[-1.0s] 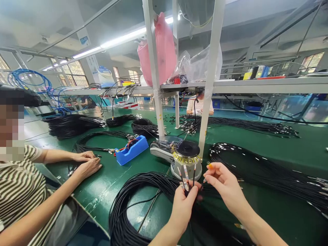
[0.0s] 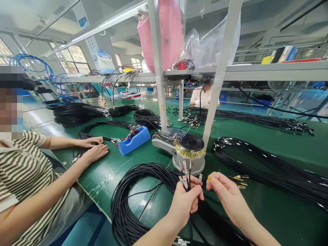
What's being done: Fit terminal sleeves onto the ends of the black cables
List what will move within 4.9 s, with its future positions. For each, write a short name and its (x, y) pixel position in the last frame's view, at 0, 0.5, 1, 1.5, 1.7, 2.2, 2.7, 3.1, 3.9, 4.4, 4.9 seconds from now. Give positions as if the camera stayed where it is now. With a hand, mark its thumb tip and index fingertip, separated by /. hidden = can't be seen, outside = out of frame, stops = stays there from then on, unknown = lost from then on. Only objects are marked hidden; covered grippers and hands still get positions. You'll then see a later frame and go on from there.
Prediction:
bunch of black cables with connectors: (188, 187) (191, 189) (192, 190) (184, 185) (191, 187) (190, 188) (190, 189) (194, 190) (194, 190) (191, 182) (189, 180)
small yellow tape sleeve: (209, 178) (204, 182) (204, 184) (200, 182) (201, 182) (204, 187) (203, 187) (207, 190) (210, 188) hidden hidden
left hand: (204, 185)/(200, 184) (206, 186)/(203, 184) (206, 187)/(204, 184) (197, 180)/(196, 183) (204, 187)/(197, 183) (206, 190)/(201, 192) (204, 189)/(201, 192) (206, 190)/(201, 192) (209, 193)/(204, 194) (200, 179)/(205, 185) (199, 182)/(198, 181)
right hand: (211, 177)/(211, 185) (205, 183)/(207, 197) (205, 183)/(209, 194) (204, 181)/(204, 190) (209, 179)/(203, 179) (206, 182)/(207, 190) (205, 181)/(203, 190) (208, 189)/(203, 192) (216, 183)/(204, 176) (212, 149)/(211, 152) (215, 144)/(218, 155)

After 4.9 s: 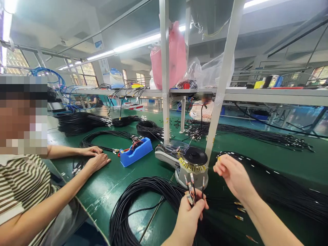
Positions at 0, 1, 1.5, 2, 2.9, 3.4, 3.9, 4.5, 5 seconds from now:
bunch of black cables with connectors: (194, 195) (196, 201) (197, 203) (198, 204) (197, 204) (195, 203) (187, 198) (195, 202) (191, 202)
small yellow tape sleeve: (218, 158) (211, 198) (207, 200) (208, 201) (207, 200) (207, 200) (201, 201) (207, 197) (206, 200)
left hand: (205, 197)/(203, 197) (207, 198)/(204, 201) (210, 200)/(207, 204) (211, 201)/(207, 206) (211, 200)/(207, 206) (208, 199)/(206, 208) (197, 190)/(197, 201) (209, 203)/(203, 202) (206, 201)/(205, 205)
right hand: (218, 158)/(222, 169) (214, 194)/(216, 206) (209, 198)/(215, 210) (210, 198)/(217, 211) (209, 198)/(215, 211) (209, 199)/(215, 212) (208, 194)/(206, 202) (209, 196)/(212, 206) (208, 197)/(209, 208)

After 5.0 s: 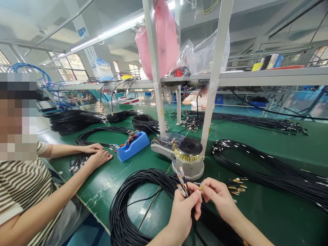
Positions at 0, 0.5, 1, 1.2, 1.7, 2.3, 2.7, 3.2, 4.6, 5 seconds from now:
bunch of black cables with connectors: (186, 191) (190, 191) (189, 188) (192, 189) (198, 195) (173, 183) (188, 191) (182, 186) (188, 190) (189, 192)
small yellow tape sleeve: (201, 188) (204, 192) (202, 188) (206, 193) hidden hidden hidden hidden hidden hidden
small yellow tape sleeve: hidden hidden hidden hidden hidden hidden hidden (196, 158) (202, 187) (200, 187)
left hand: (200, 190)/(199, 193) (202, 192)/(205, 200) (201, 189)/(202, 199) (204, 189)/(207, 197) (212, 198)/(215, 208) (183, 177)/(190, 187) (206, 192)/(204, 193) (196, 184)/(194, 185) (205, 189)/(202, 193) (203, 188)/(200, 196)
right hand: (202, 186)/(203, 195) (204, 190)/(199, 182) (205, 182)/(199, 190) (206, 183)/(202, 186) (214, 174)/(208, 171) (228, 167)/(229, 172) (199, 179)/(201, 189) (196, 154)/(198, 161) (204, 185)/(208, 198) (201, 187)/(206, 200)

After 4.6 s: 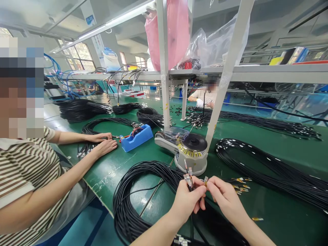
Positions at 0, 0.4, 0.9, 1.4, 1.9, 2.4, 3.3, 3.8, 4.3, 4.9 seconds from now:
small yellow tape sleeve: (206, 183) (203, 183) (200, 182) (203, 183) (205, 184) (206, 186) (240, 211) hidden hidden hidden
left hand: (209, 186)/(205, 189) (207, 184)/(203, 191) (205, 184)/(201, 187) (213, 194)/(203, 194) (208, 189)/(205, 192) (207, 191)/(208, 197) (213, 192)/(208, 198) (202, 179)/(207, 186) (208, 186)/(205, 190) (207, 186)/(204, 191)
right hand: (208, 181)/(211, 194) (205, 183)/(208, 196) (212, 176)/(205, 176) (208, 179)/(203, 176) (207, 181)/(209, 191) (209, 183)/(209, 192) (232, 177)/(223, 166) (206, 177)/(211, 183) (205, 180)/(203, 181) (206, 178)/(203, 182)

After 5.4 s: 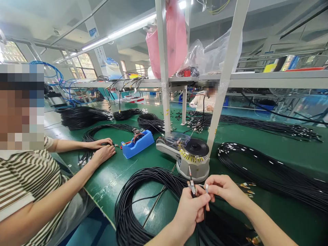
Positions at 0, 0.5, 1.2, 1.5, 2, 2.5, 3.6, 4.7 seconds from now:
small yellow tape sleeve: hidden hidden (200, 159) (207, 172) (208, 177) (207, 176) (208, 190) (209, 195)
left hand: (211, 194)/(207, 199) (210, 193)/(204, 196) (203, 185)/(199, 186) (208, 190)/(202, 191) (210, 192)/(204, 195) (210, 194)/(204, 196) (214, 191)/(207, 196) (204, 186)/(203, 198)
right hand: (206, 187)/(207, 192) (208, 169)/(208, 181) (202, 156)/(203, 163) (209, 181)/(206, 172) (209, 187)/(207, 178) (213, 193)/(207, 176) (210, 190)/(214, 202) (206, 194)/(211, 202)

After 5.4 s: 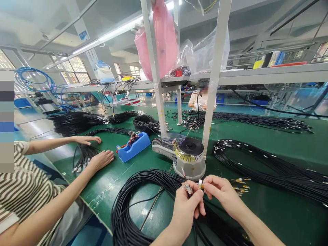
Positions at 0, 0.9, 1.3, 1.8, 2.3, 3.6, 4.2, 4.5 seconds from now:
bunch of black cables with connectors: (189, 191) (193, 194) (196, 184) (189, 180) (184, 183) (195, 194) (189, 191) (187, 188)
small yellow tape sleeve: hidden hidden hidden hidden (197, 166) (203, 188) stops
left hand: (202, 189)/(199, 192) (206, 192)/(209, 206) (202, 188)/(200, 182) (195, 181)/(195, 181) (194, 181)/(192, 183) (203, 191)/(204, 193) (201, 188)/(199, 190) (198, 183)/(196, 190)
right hand: (203, 183)/(205, 191) (204, 188)/(205, 196) (214, 178)/(220, 187) (201, 160)/(200, 164) (195, 164)/(201, 171) (204, 188)/(211, 198) (207, 184)/(201, 178) (203, 185)/(201, 189)

